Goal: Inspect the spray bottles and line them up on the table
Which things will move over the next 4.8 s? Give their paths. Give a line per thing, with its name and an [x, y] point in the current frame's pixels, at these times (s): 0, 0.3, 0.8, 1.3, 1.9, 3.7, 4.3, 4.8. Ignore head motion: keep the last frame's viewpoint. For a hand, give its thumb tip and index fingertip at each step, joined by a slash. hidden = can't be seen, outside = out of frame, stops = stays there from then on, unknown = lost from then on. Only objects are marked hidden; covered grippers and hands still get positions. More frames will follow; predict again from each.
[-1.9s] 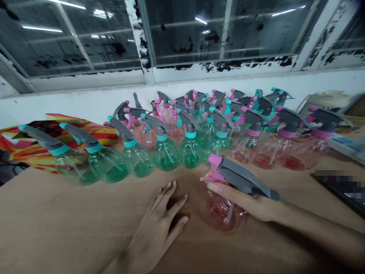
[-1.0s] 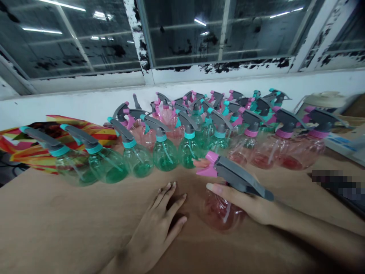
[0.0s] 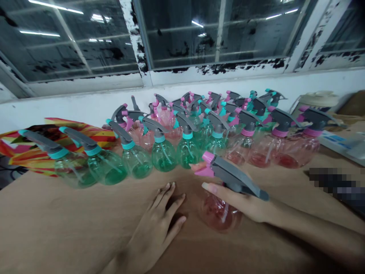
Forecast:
pink spray bottle with grey trigger head: [222, 199] [222, 200] [225, 202] [259, 194] [310, 182] [337, 138] stops
green spray bottle with grey trigger head: [69, 164] [69, 164] [69, 164] [69, 164] [69, 164] [69, 164] [42, 190] [8, 224]
left hand: [181, 216]/[185, 197] [181, 216]/[185, 197] [181, 215]/[185, 196] [180, 214]/[184, 196] [170, 207]/[184, 192] [63, 224]/[70, 213] unknown
right hand: [205, 188]/[197, 169] [206, 186]/[197, 163] [206, 187]/[209, 187] unknown

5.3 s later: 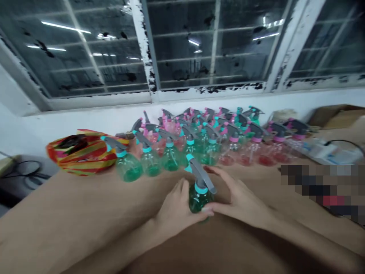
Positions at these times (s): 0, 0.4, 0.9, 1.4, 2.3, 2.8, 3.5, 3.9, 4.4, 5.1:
green spray bottle with grey trigger head: [200, 196] [249, 185] [243, 177] [237, 172] [239, 173] [240, 173] stops
left hand: [211, 213]/[196, 189] [267, 208]/[242, 179] [213, 199]/[208, 176] unknown
right hand: [207, 207]/[207, 168] [241, 171]/[240, 164] [238, 163]/[238, 163] [228, 159]/[226, 159] [230, 161]/[222, 151] [231, 158]/[229, 161] [231, 161]/[223, 151] [231, 162]/[228, 157] [233, 160]/[224, 152] [232, 160]/[223, 152]

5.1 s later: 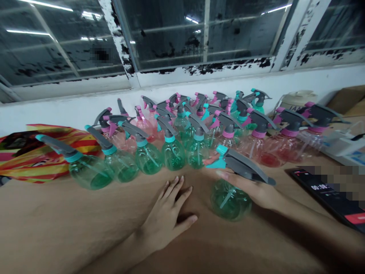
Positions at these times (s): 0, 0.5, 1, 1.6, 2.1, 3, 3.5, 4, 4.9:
green spray bottle with grey trigger head: [232, 193] [232, 194] [232, 194] [233, 196] [221, 206] [24, 220] [50, 185] [46, 177] [46, 177]
green spray bottle with grey trigger head: [86, 167] [86, 167] [86, 167] [86, 167] [86, 167] [86, 167] [86, 180] [109, 227] [223, 219]
left hand: [195, 218]/[192, 189] [196, 217]/[192, 190] [195, 216]/[193, 190] [195, 218]/[192, 190] [199, 229]/[195, 193] [22, 237]/[17, 214] [49, 198]/[48, 182] outside/[62, 235] [214, 260]/[205, 190]
right hand: [218, 173]/[208, 158] [219, 175]/[213, 169] [219, 177]/[209, 160] [217, 175]/[214, 172] [209, 186]/[202, 170] [51, 188]/[77, 161] [63, 192]/[82, 166] [88, 255]/[106, 210] [205, 201]/[196, 185]

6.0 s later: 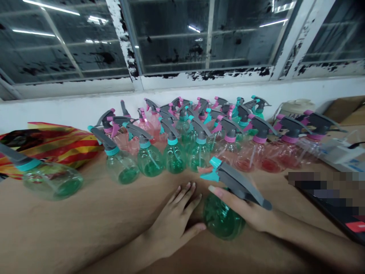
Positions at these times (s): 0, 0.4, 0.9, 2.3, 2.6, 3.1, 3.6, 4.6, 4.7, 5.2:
green spray bottle with grey trigger head: [225, 209] [225, 208] [229, 207] [230, 205] [231, 205] [232, 205] [231, 204] [233, 207] [232, 206] [229, 208]
right hand: [212, 191]/[202, 173] [215, 187]/[205, 175] [218, 183]/[215, 185] [219, 187]/[211, 174] [220, 187]/[210, 172] [221, 188]/[215, 181] [220, 188]/[210, 177] [221, 186]/[218, 186] [220, 189]/[214, 177] [218, 190]/[211, 171]

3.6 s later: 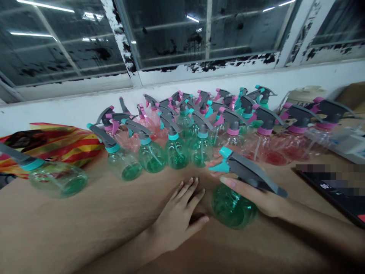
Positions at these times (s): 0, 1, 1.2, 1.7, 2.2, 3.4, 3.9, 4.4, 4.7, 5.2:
green spray bottle with grey trigger head: [235, 198] [237, 200] [235, 200] [232, 201] [129, 218] [88, 170] stops
green spray bottle with grey trigger head: [121, 159] [121, 159] [121, 159] [121, 159] [121, 159] [121, 159] [124, 166] [122, 193] [158, 225] [233, 218]
left hand: [208, 220]/[205, 191] [208, 220]/[205, 191] [207, 220]/[205, 190] [209, 227]/[204, 189] [140, 238]/[129, 202] [78, 218]/[82, 207] [80, 218]/[85, 207] [111, 225]/[96, 198] [155, 261]/[148, 212] [229, 252]/[215, 195]
right hand: [223, 182]/[212, 171] [224, 180]/[221, 180] [223, 183]/[216, 171] [220, 184]/[213, 165] [95, 208]/[111, 186] [69, 178]/[90, 153] [107, 167]/[127, 154] [93, 204]/[122, 174] [131, 243]/[156, 204] [215, 197]/[208, 179]

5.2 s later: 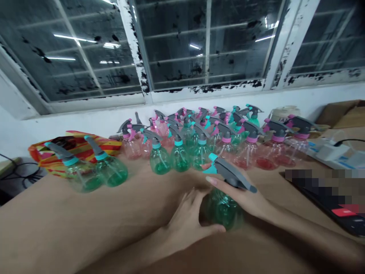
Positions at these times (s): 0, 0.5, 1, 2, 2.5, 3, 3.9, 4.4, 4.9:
green spray bottle with grey trigger head: [224, 200] [218, 180] [220, 181] [220, 180] [222, 181] [222, 181] [223, 180] [223, 181] [225, 183]
left hand: [223, 232]/[212, 189] [197, 202]/[198, 182] stops
right hand: [210, 180]/[205, 169] [207, 162]/[203, 155] [208, 162]/[209, 161] [209, 164]/[205, 157] [212, 164]/[206, 157] [211, 163]/[207, 158] [213, 163]/[208, 157] [212, 163]/[206, 160] [214, 164]/[211, 163]

